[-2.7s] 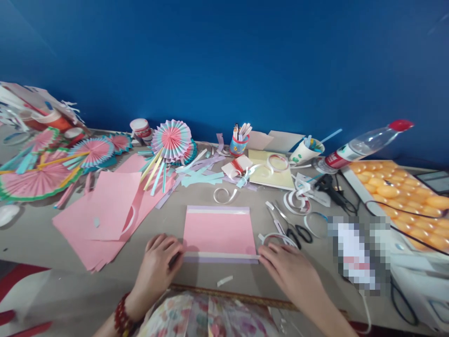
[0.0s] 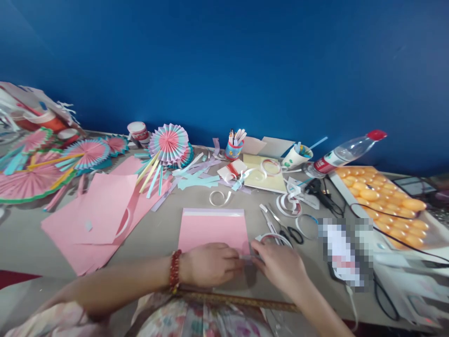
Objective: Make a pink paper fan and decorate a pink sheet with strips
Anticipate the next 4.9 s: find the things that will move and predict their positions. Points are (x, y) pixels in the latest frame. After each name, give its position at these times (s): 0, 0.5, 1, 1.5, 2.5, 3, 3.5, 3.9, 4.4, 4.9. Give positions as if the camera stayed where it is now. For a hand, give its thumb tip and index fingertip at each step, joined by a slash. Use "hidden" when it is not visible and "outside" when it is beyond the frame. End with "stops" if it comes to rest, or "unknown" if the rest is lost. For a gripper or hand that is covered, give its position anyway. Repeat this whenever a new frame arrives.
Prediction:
white double-sided tape roll: (275, 242) (275, 242) (271, 250) (283, 247) (271, 256) (310, 229) (289, 204) stops
left hand: (234, 277)/(241, 271) (238, 275)/(243, 269) (238, 275)/(246, 269) (236, 274)/(248, 268) (253, 242)/(251, 245) (190, 187)/(188, 195) (156, 183)/(155, 188) (164, 191)/(164, 193) (209, 240)/(218, 213) (188, 240)/(192, 211)
right hand: (258, 256)/(256, 252) (260, 257)/(253, 255) (260, 263)/(255, 264) (282, 257)/(277, 251) (260, 249)/(257, 247) (303, 226)/(301, 218) (290, 200)/(287, 193) (285, 199)/(287, 192) (243, 219)/(236, 205) (225, 237)/(222, 212)

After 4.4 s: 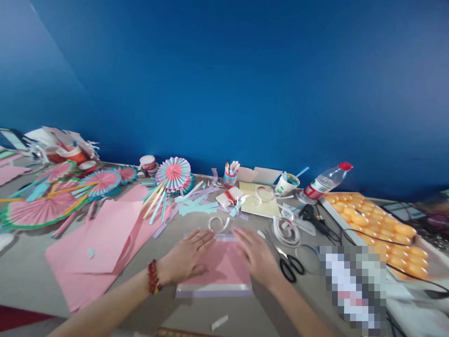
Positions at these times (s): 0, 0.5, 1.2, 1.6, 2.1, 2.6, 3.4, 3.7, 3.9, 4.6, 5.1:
pink sheet with lavender borders: (216, 263) (216, 263) (216, 263) (216, 263) (226, 269) (225, 273) (226, 269) (226, 269) (227, 269) stops
white tape backing strip: (214, 287) (214, 287) (214, 287) (217, 287) (228, 295) (228, 295) (225, 287) (225, 288) (226, 290) (230, 292) (230, 291)
left hand: (209, 269)/(218, 239) (188, 270)/(193, 237) (186, 287)/(194, 244) (186, 281)/(194, 240) (202, 262)/(204, 233) (207, 239)/(204, 238) (207, 238)/(205, 243) (206, 241)/(206, 245) (206, 244)/(206, 249) stops
right hand: (243, 246)/(235, 232) (225, 267)/(222, 239) (231, 273)/(234, 240) (235, 267)/(233, 238) (219, 254)/(213, 238) (218, 250)/(214, 234) (218, 239)/(211, 238) (216, 242)/(209, 241) (215, 243)/(210, 243) stops

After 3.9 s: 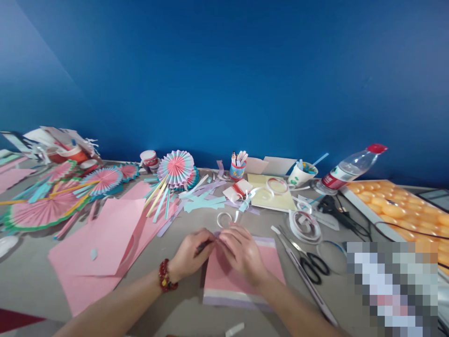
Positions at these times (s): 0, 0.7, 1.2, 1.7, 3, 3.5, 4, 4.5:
white tape backing strip: (240, 297) (245, 300) (245, 300) (245, 302) stops

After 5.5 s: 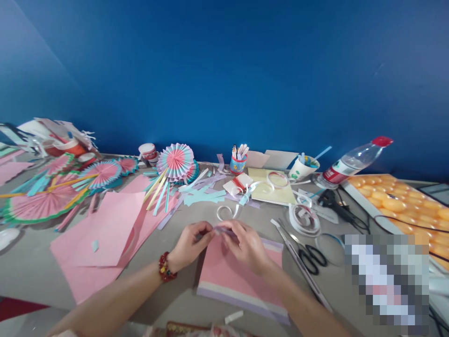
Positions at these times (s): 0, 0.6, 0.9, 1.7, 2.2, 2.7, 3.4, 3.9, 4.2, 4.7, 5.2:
pink sheet with lavender borders: (241, 271) (240, 271) (240, 272) (241, 279) (231, 251) (244, 215) (238, 224) stops
white tape backing strip: (241, 297) (240, 293) (240, 298) (238, 303) (219, 266) (226, 206) (223, 211) stops
left hand: (212, 231)/(210, 239) (212, 238)/(214, 243) (213, 239)/(213, 244) (213, 237)/(212, 241) (192, 211)/(207, 220) (219, 238)/(213, 247) (218, 239)/(213, 248) (218, 240)/(214, 250) stops
right hand: (227, 234)/(220, 229) (224, 238)/(220, 239) (225, 238)/(221, 240) (227, 237)/(219, 235) (244, 217)/(239, 205) (274, 201)/(279, 190) (238, 227)/(235, 229) (223, 244)/(225, 247) stops

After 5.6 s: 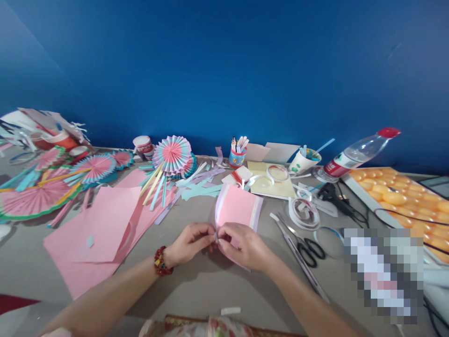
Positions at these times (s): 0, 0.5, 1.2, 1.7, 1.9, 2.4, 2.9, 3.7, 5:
pink sheet with lavender borders: (239, 221) (239, 221) (239, 222) (239, 222) (239, 222) (239, 223) (239, 220) (238, 234) (235, 234)
right hand: (222, 241)/(222, 244) (219, 242)/(223, 245) (223, 243)/(224, 246) (224, 242)/(224, 247) (226, 243)/(225, 247) (226, 243)/(225, 246) (222, 241)/(219, 239) (227, 227)/(222, 225) (237, 233)/(226, 231)

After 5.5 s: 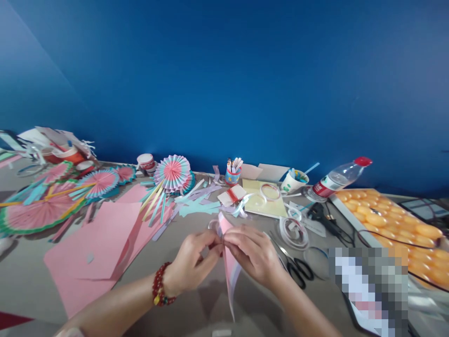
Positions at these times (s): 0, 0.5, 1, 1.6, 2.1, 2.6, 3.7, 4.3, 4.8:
pink sheet with lavender borders: (230, 255) (229, 252) (228, 255) (224, 250) (214, 259) (195, 262) (227, 220) (232, 206) (200, 221)
white tape backing strip: hidden hidden hidden (235, 221) (271, 223) hidden hidden hidden hidden
left hand: (220, 246)/(218, 258) (217, 243)/(216, 256) (216, 243)/(215, 255) (205, 243)/(199, 254) (174, 242)/(167, 252) (162, 244)/(155, 253) (192, 243)/(194, 246) (187, 229)/(186, 240) (213, 243)/(217, 248)
right hand: (232, 244)/(223, 243) (230, 242)/(221, 241) (230, 242)/(221, 240) (248, 217)/(246, 219) (306, 214)/(306, 215) unknown

